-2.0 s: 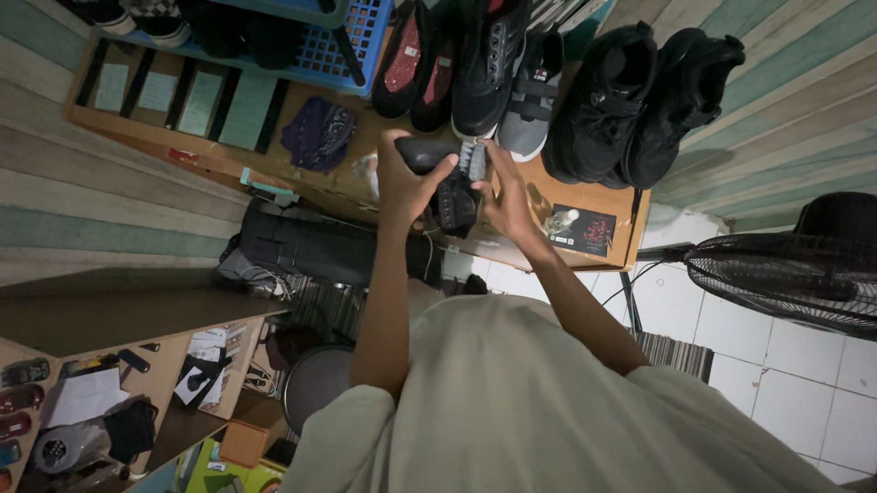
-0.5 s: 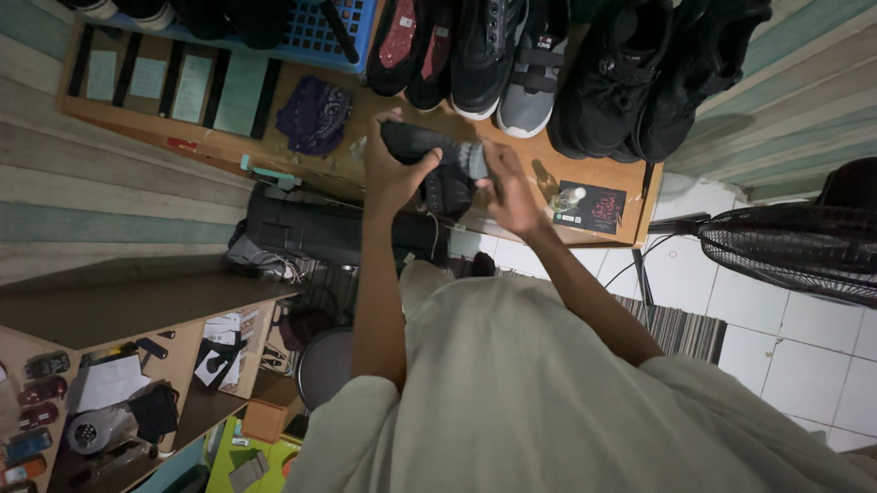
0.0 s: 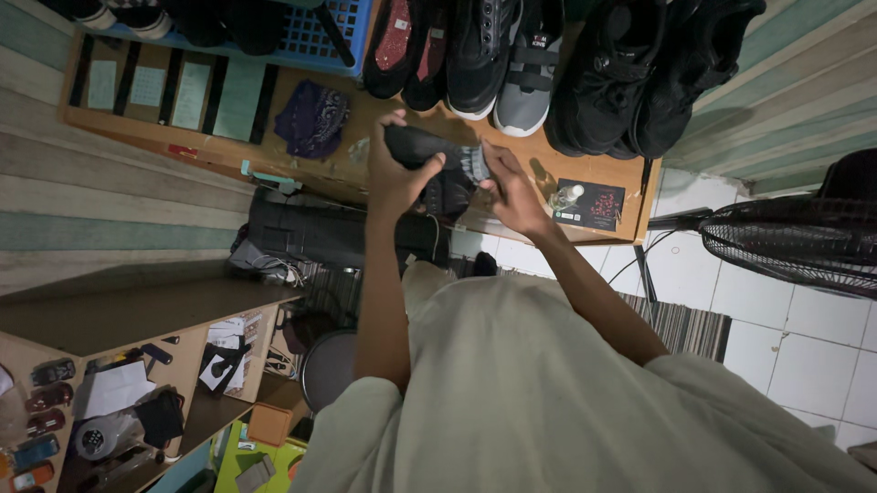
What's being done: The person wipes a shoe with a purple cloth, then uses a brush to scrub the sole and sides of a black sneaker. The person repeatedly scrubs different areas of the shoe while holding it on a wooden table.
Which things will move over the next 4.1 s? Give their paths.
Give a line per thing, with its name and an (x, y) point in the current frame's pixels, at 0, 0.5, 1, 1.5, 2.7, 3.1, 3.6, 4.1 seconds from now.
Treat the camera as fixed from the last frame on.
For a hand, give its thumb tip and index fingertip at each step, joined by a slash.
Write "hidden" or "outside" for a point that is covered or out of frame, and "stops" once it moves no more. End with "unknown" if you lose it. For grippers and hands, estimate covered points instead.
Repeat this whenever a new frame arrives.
black sneaker: (434, 164) (436, 166) (434, 170) (419, 171) (413, 172) (423, 167) stops
gray scrub brush: (476, 164) (483, 172) (485, 170) (474, 173) (485, 185) (479, 168) (464, 155) (461, 152)
left hand: (440, 158)/(405, 126) (441, 158)/(407, 127) (428, 151)/(392, 123) (405, 152)/(366, 130) (388, 147)/(354, 138) (409, 140)/(373, 120) (416, 142)/(380, 119) (424, 145)/(390, 118)
right hand: (491, 191)/(483, 147) (494, 195)/(493, 151) (489, 186)/(494, 147) (484, 198)/(481, 150) (481, 177)/(483, 166) (485, 171)/(484, 150) (469, 155)/(468, 123) (466, 156)/(467, 120)

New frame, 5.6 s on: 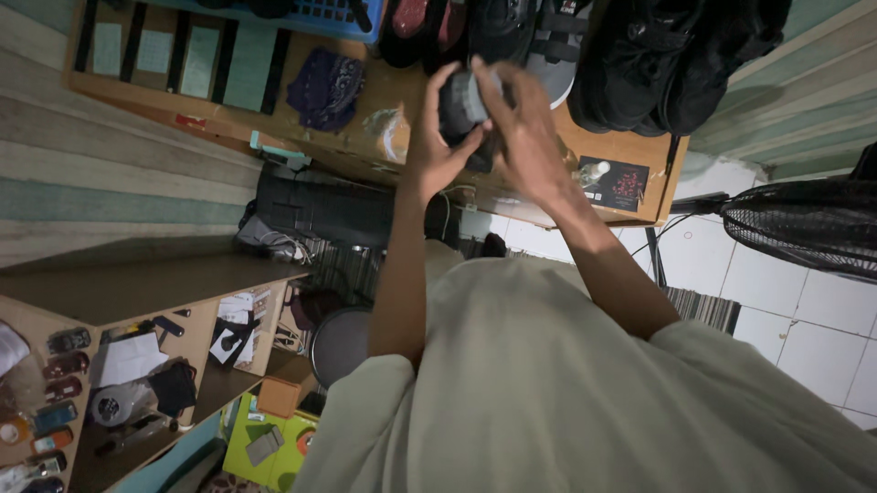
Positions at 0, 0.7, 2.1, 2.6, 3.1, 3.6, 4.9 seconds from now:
black sneaker: (459, 114) (442, 126) (441, 123) (435, 123) (439, 122) (442, 121) (429, 128)
gray scrub brush: (480, 99) (481, 127) (479, 143) (479, 136) (496, 147) (506, 155) (498, 158)
left hand: (486, 132)/(452, 62) (421, 143)/(431, 74) (434, 138)/(402, 87) (425, 135)/(392, 85) (426, 134)/(395, 88) (429, 134)/(393, 88) (397, 150)/(370, 99)
right hand: (503, 129)/(477, 62) (503, 156)/(484, 96) (487, 154)/(490, 118) (482, 136)/(491, 107) (496, 146)/(508, 118) (505, 150)/(513, 128) (499, 134)/(499, 138)

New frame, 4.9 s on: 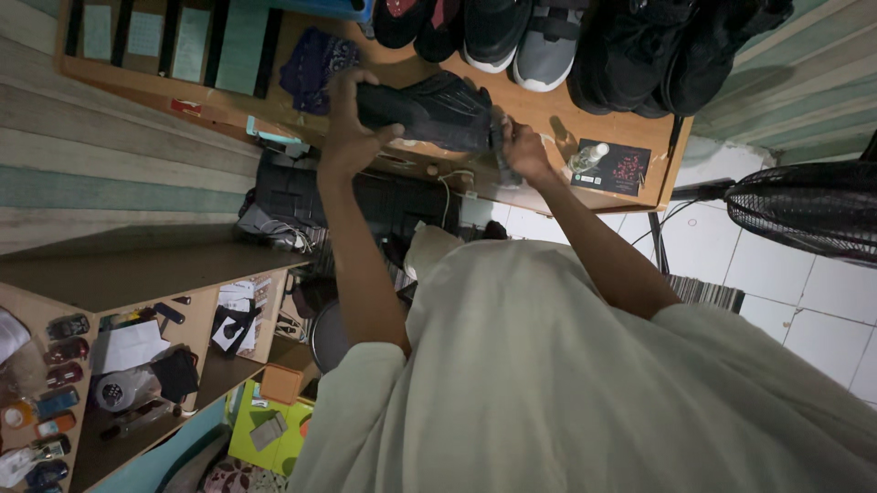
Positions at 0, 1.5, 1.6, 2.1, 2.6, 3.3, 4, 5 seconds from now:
black sneaker: (432, 112) (475, 107) (477, 104) (467, 94) (477, 92) (494, 88) (489, 94) (504, 112)
gray scrub brush: (502, 145) (510, 116) (513, 105) (503, 95) (510, 75) (522, 97) (516, 113) (522, 72)
left hand: (400, 135)/(372, 82) (474, 142)/(457, 63) (482, 142)/(460, 64) (480, 105)/(441, 50) (497, 117)/(459, 49) (511, 116)/(480, 40) (511, 129)/(483, 42) (526, 146)/(498, 61)
right hand: (504, 121)/(503, 124) (510, 143)/(523, 85) (518, 132)/(527, 71) (521, 126)/(514, 61) (521, 102)/(519, 35) (545, 137)/(533, 67) (534, 138)/(522, 78) (540, 97)/(528, 31)

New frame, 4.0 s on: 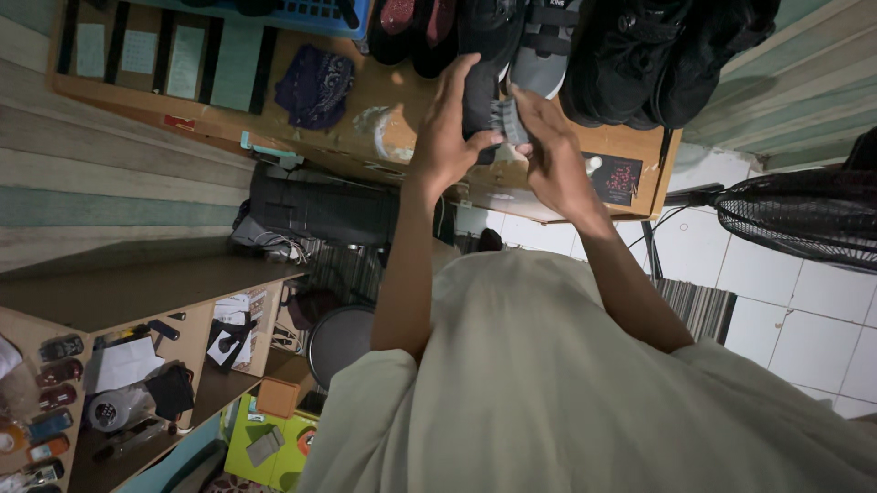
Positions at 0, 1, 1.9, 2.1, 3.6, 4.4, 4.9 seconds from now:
black sneaker: (481, 104) (496, 121) (473, 117) (467, 110) (485, 108) (495, 124) (492, 117)
gray scrub brush: (508, 122) (513, 82) (491, 79) (493, 104) (510, 88) (521, 95) (516, 170)
left hand: (503, 137)/(474, 53) (519, 154)/(489, 71) (497, 146)/(459, 72) (491, 134)/(446, 66) (505, 143)/(475, 63) (507, 164)/(489, 83) (503, 149)/(482, 73)
right hand: (526, 147)/(513, 89) (531, 107)/(518, 43) (514, 106)/(498, 45) (510, 128)/(496, 70) (521, 112)/(522, 54) (517, 111)/(534, 59) (514, 157)/(527, 122)

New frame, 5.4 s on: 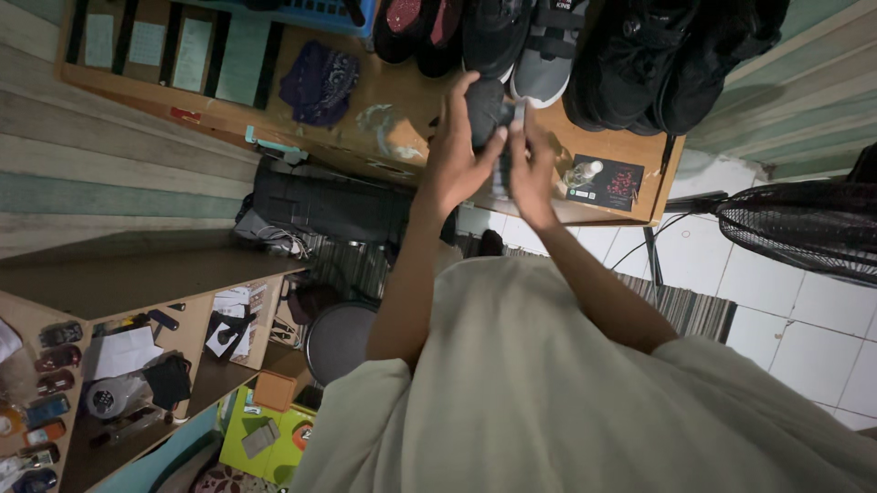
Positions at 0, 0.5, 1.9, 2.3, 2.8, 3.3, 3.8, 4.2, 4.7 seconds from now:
black sneaker: (486, 115) (502, 115) (487, 103) (476, 92) (483, 95) (466, 106) (451, 110) (452, 89) (446, 100)
gray scrub brush: (510, 148) (532, 104) (518, 104) (502, 148) (512, 121) (501, 101) (490, 127) (486, 145) (485, 122)
left hand: (503, 133)/(476, 72) (516, 123)/(494, 76) (503, 103)/(471, 64) (492, 93)/(462, 56) (499, 93)/(472, 57) (477, 102)/(445, 70) (466, 111)/(434, 77) (466, 88)/(434, 54) (459, 96)/(426, 63)
right hand: (516, 129)/(528, 105) (540, 90)/(552, 63) (522, 94)/(535, 71) (506, 138)/(520, 109) (518, 110)/(528, 83) (500, 85)/(516, 59) (489, 109)/(506, 86) (478, 140)/(499, 110) (488, 101)/(506, 76)

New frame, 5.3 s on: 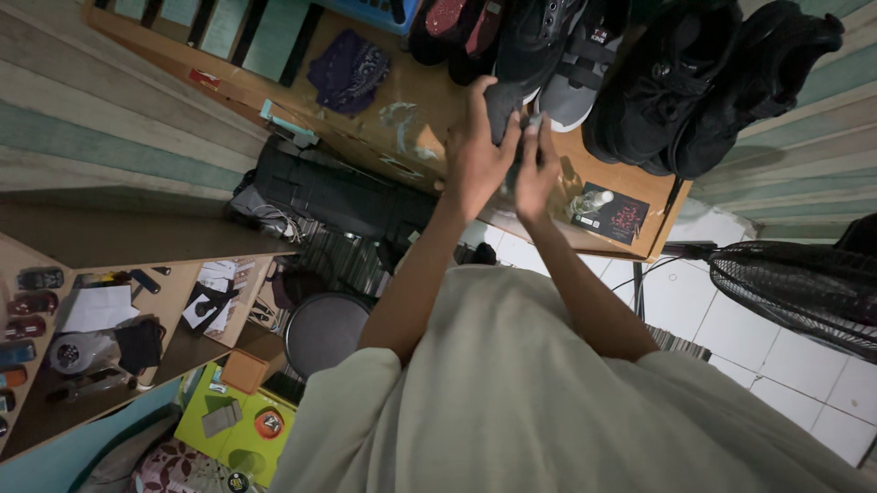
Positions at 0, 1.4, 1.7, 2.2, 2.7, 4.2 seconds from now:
black sneaker: (502, 111) (504, 136) (486, 130) (495, 130) (489, 128) (506, 147)
gray scrub brush: (522, 148) (526, 158) (515, 159) (518, 165) (513, 168) (542, 145)
left hand: (514, 114)/(490, 77) (517, 139)/(492, 102) (502, 131)/(478, 100) (513, 130)/(490, 100) (503, 121)/(481, 95) (484, 126)/(508, 120)
right hand: (530, 132)/(540, 115) (534, 136)/(537, 124) (524, 135)/(532, 119) (526, 148)/(534, 131) (520, 143)/(528, 128) (531, 162)/(565, 107)

